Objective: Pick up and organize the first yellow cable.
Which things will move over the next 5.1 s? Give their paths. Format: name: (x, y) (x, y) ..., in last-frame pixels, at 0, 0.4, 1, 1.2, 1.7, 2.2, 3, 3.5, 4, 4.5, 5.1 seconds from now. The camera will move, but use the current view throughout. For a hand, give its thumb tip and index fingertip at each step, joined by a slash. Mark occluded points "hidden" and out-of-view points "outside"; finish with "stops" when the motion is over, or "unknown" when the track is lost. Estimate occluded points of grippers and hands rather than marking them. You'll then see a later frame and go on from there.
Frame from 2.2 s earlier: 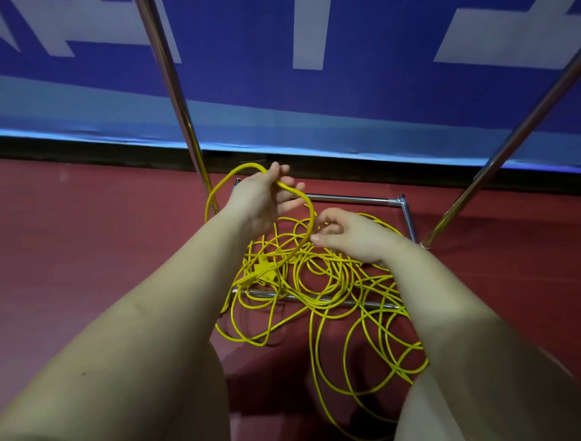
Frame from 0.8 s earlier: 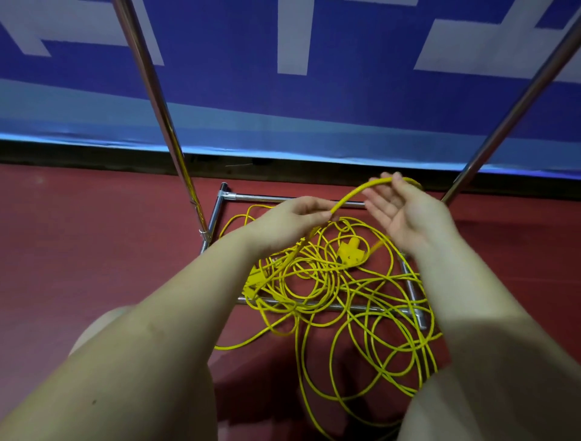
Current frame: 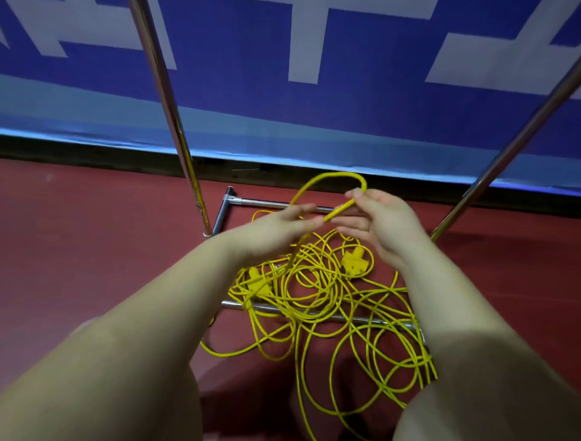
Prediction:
yellow extension cable: (307, 250) (299, 249) (310, 259) (315, 250) (298, 247) (311, 246) (294, 246) (299, 255) (295, 255) (296, 259) (306, 253)
left hand: (326, 218)/(324, 209) (296, 198)/(306, 205) (325, 241)/(330, 245) (319, 246)/(325, 247) (279, 174)/(291, 174) (317, 228)/(326, 234) (288, 179)/(297, 174) (308, 232)/(303, 249) (272, 166)/(287, 174) (307, 224)/(312, 235) (323, 234)/(329, 231)
right hand: (351, 190)/(343, 195) (333, 192)/(330, 186) (362, 185)/(352, 190) (399, 171)/(378, 172) (290, 253)/(297, 249) (383, 179)/(374, 180) (299, 224)/(293, 233) (387, 167)/(371, 170) (292, 238)/(295, 243) (369, 172)/(355, 173) (341, 188)/(336, 195)

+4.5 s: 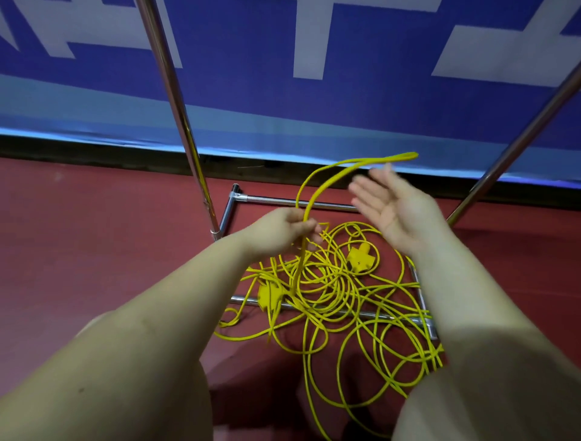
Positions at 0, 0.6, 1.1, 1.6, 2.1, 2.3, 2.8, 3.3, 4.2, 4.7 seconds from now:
yellow extension cable: (304, 255) (315, 248) (316, 237) (322, 245) (308, 244) (307, 259) (310, 255) (305, 260) (303, 258) (305, 247)
left hand: (315, 220)/(320, 230) (331, 230)/(337, 227) (309, 194)/(310, 200) (331, 234)/(339, 226) (304, 188)/(311, 201) (278, 155)/(291, 162) (311, 240)/(308, 247) (291, 176)/(297, 182) (299, 187)/(309, 186) (317, 212)/(323, 215)
right hand: (376, 168)/(363, 169) (349, 184)/(344, 190) (334, 193)/(331, 183) (364, 180)/(352, 180) (310, 234)/(313, 215) (302, 242)/(299, 247) (409, 159)/(400, 155) (305, 259)/(300, 248) (307, 260)/(309, 237) (349, 181)/(346, 190)

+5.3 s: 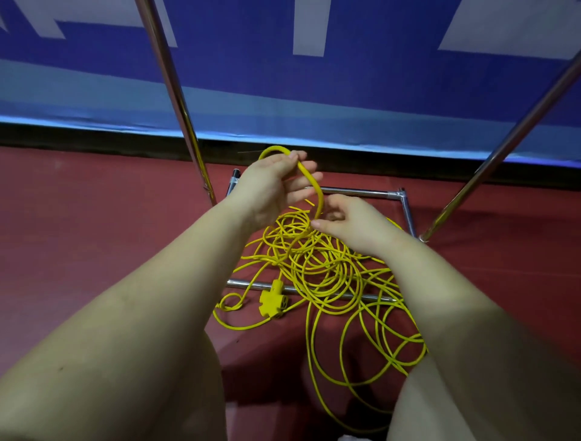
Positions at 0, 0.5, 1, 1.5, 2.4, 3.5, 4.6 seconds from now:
yellow extension cable: (307, 236) (306, 237) (299, 249) (318, 246) (310, 251) (317, 236) (322, 221)
left hand: (296, 155)/(307, 156) (323, 213)/(330, 219) (293, 146)/(299, 155) (320, 193)/(331, 208) (282, 149)/(291, 144) (294, 157)/(302, 164) (313, 163)/(327, 178)
right hand: (308, 223)/(309, 216) (396, 134)/(386, 137) (297, 246)/(298, 239) (364, 156)/(351, 162) (306, 231)/(303, 243) (324, 188)/(323, 196) (344, 167)/(340, 181)

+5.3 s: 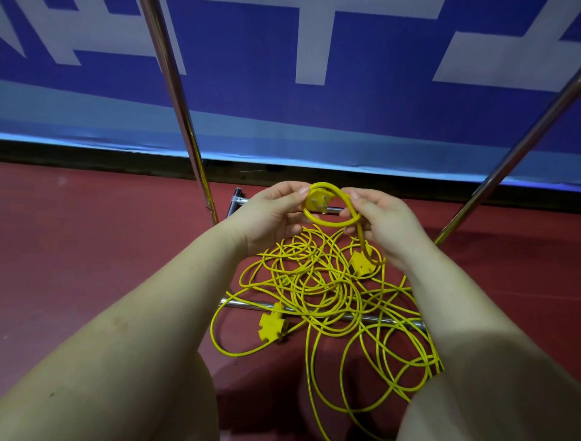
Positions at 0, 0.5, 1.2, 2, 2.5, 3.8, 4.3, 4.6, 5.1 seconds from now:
yellow extension cable: (322, 241) (326, 244) (318, 256) (312, 254) (319, 261) (312, 257) stops
left hand: (307, 190)/(315, 190) (304, 220)/(302, 214) (285, 185)/(278, 193) (240, 170)/(251, 178) (307, 207)/(311, 220) (283, 208)/(287, 218) (290, 191)/(298, 204) (276, 199)/(285, 215) (288, 204)/(301, 218)
right hand: (349, 192)/(337, 191) (364, 202)/(358, 202) (335, 218)/(333, 234) (321, 260)/(332, 277) (342, 212)/(346, 212) (339, 211)/(343, 219) (336, 222)/(354, 240) (363, 188)/(365, 193) (352, 202)/(354, 208)

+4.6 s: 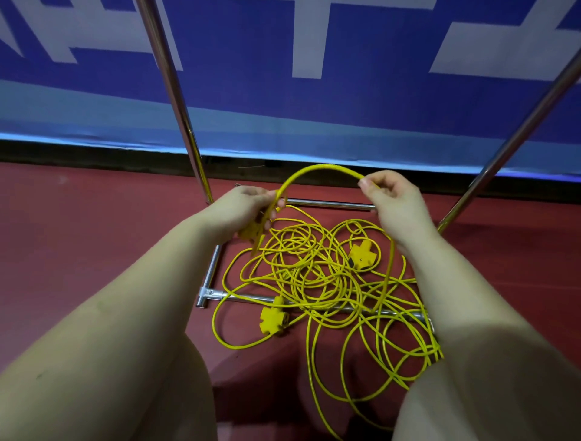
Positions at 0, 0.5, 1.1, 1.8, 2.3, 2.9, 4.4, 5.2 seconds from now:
yellow extension cable: (310, 246) (309, 245) (311, 251) (308, 242) (313, 241) (304, 236) (310, 244) (310, 241)
left hand: (274, 192)/(282, 207) (285, 196)/(299, 210) (305, 208)/(320, 228) (250, 164)/(256, 171) (305, 212)/(313, 220) (297, 186)/(306, 190) (288, 200)/(295, 212) (287, 199)/(291, 212)
right hand: (360, 179)/(361, 183) (349, 193)/(350, 199) (337, 205)/(341, 207) (357, 239)/(359, 251) (352, 195)/(353, 194) (303, 247)/(314, 243) (330, 211)/(340, 226) (335, 230)/(347, 246)

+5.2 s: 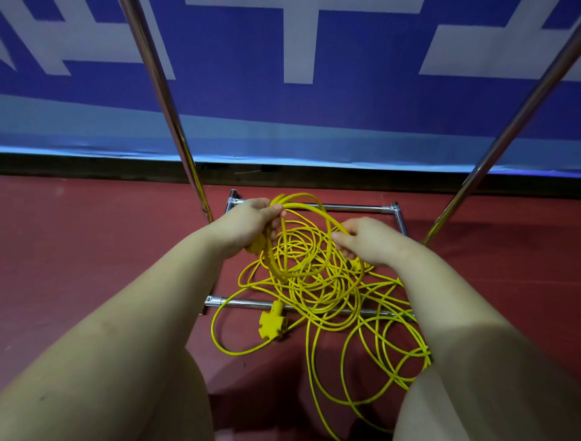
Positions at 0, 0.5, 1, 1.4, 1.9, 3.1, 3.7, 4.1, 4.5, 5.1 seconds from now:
yellow extension cable: (304, 246) (303, 232) (298, 224) (297, 220) (299, 226) (318, 177) (301, 115) (289, 117) (262, 119) (319, 164)
left hand: (280, 205)/(283, 217) (273, 186)/(279, 194) (265, 178)/(268, 186) (240, 179)/(241, 190) (263, 183)/(265, 196) (320, 144)/(315, 160) (297, 88)/(305, 96) (281, 65)/(290, 70) (264, 91)/(271, 101) (309, 129)/(309, 145)
right hand: (329, 234)/(341, 249) (335, 202)/(329, 230) (331, 206)/(315, 228) (356, 189)/(353, 199) (347, 192)/(349, 191) (381, 120)/(365, 124) (340, 68)/(328, 89) (303, 147)/(309, 143) (386, 105)/(382, 97) (323, 127)/(337, 139)

